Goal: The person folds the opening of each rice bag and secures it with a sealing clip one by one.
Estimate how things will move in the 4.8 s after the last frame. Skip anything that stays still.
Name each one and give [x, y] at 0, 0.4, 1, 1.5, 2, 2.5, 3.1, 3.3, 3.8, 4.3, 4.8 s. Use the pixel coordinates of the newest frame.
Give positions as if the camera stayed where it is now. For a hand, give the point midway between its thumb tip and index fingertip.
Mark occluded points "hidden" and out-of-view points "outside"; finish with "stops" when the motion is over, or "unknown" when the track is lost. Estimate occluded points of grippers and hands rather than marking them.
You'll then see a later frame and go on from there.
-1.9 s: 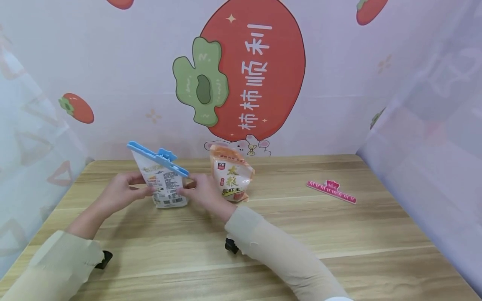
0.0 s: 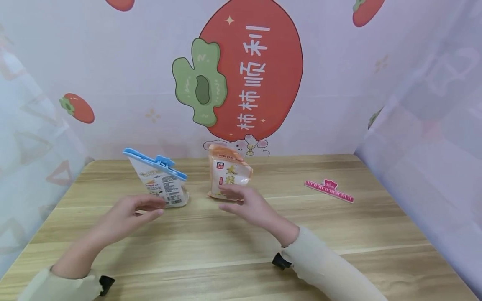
orange and white rice bag: [230, 173] [230, 173] [230, 173] [230, 174] [230, 175] [231, 180] [231, 186] [231, 187] [228, 195] [224, 207] [222, 217]
left hand: [164, 207] [191, 204] [211, 191] [216, 182] [216, 182] [220, 188] [221, 194] [222, 197] [219, 208] [215, 220] [211, 228]
right hand: [217, 197] [248, 190] [255, 183] [242, 185] [241, 184] [244, 186] [244, 192] [244, 194] [242, 203] [239, 214] [237, 223]

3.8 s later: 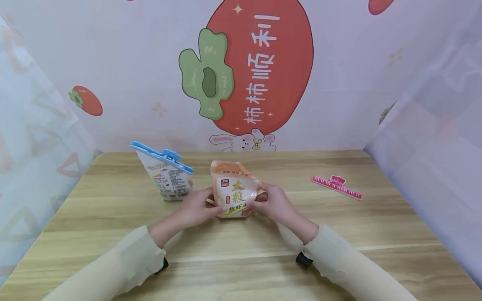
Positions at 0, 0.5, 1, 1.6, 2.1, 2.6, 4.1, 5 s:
orange and white rice bag: [234, 191] [230, 202] [228, 212] [225, 223] [226, 227] stops
left hand: [225, 203] [221, 214] [217, 223] [216, 234] [211, 239] [214, 200] [238, 207] [234, 208]
right hand: [248, 198] [245, 210] [243, 219] [241, 232] [243, 236] [249, 214] [256, 222] [250, 223]

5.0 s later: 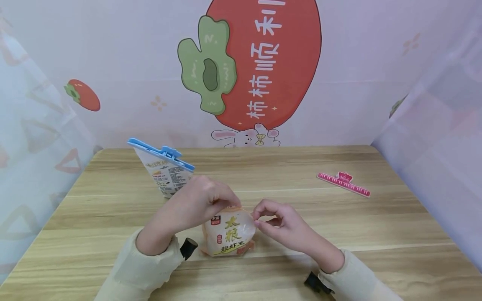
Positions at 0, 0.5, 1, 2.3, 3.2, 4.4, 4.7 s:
right hand: [254, 223] [251, 221] [248, 221] [248, 225] [241, 219] [239, 218] [233, 214]

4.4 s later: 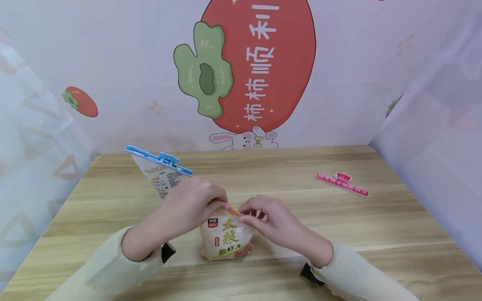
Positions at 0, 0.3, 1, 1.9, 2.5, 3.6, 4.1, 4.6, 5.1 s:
right hand: [237, 220] [231, 216] [247, 224] [250, 226] [251, 225] [300, 188] [325, 176] [341, 171] [342, 172]

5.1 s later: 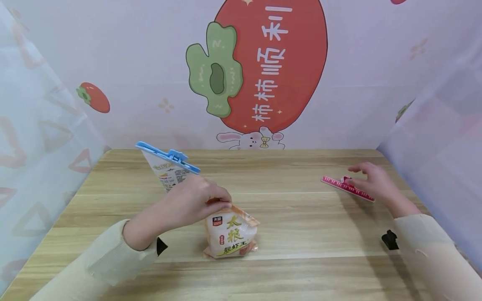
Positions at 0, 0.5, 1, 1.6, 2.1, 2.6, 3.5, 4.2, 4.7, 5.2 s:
pink sealing clip: [349, 187] [349, 186] [348, 185] [348, 189] [340, 189] [326, 193] [287, 215] [271, 223] [267, 224] [262, 223]
right hand: [349, 176] [348, 181] [349, 183] [347, 182] [341, 186] [327, 190] [290, 215] [275, 224] [271, 226] [267, 222]

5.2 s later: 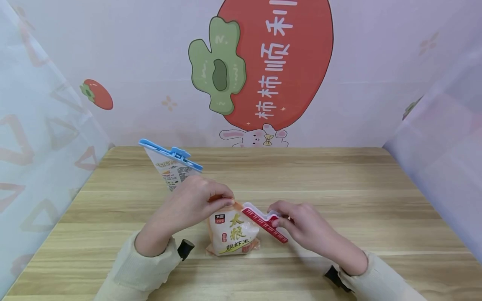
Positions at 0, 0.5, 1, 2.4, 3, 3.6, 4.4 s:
pink sealing clip: [266, 222] [262, 220] [259, 218] [255, 214] [252, 213] [250, 211] [245, 207]
left hand: [233, 204] [233, 204] [234, 205] [226, 203] [226, 204] [225, 205] [216, 205]
right hand: [270, 221] [267, 220] [263, 218] [259, 214] [256, 212] [254, 211] [250, 207]

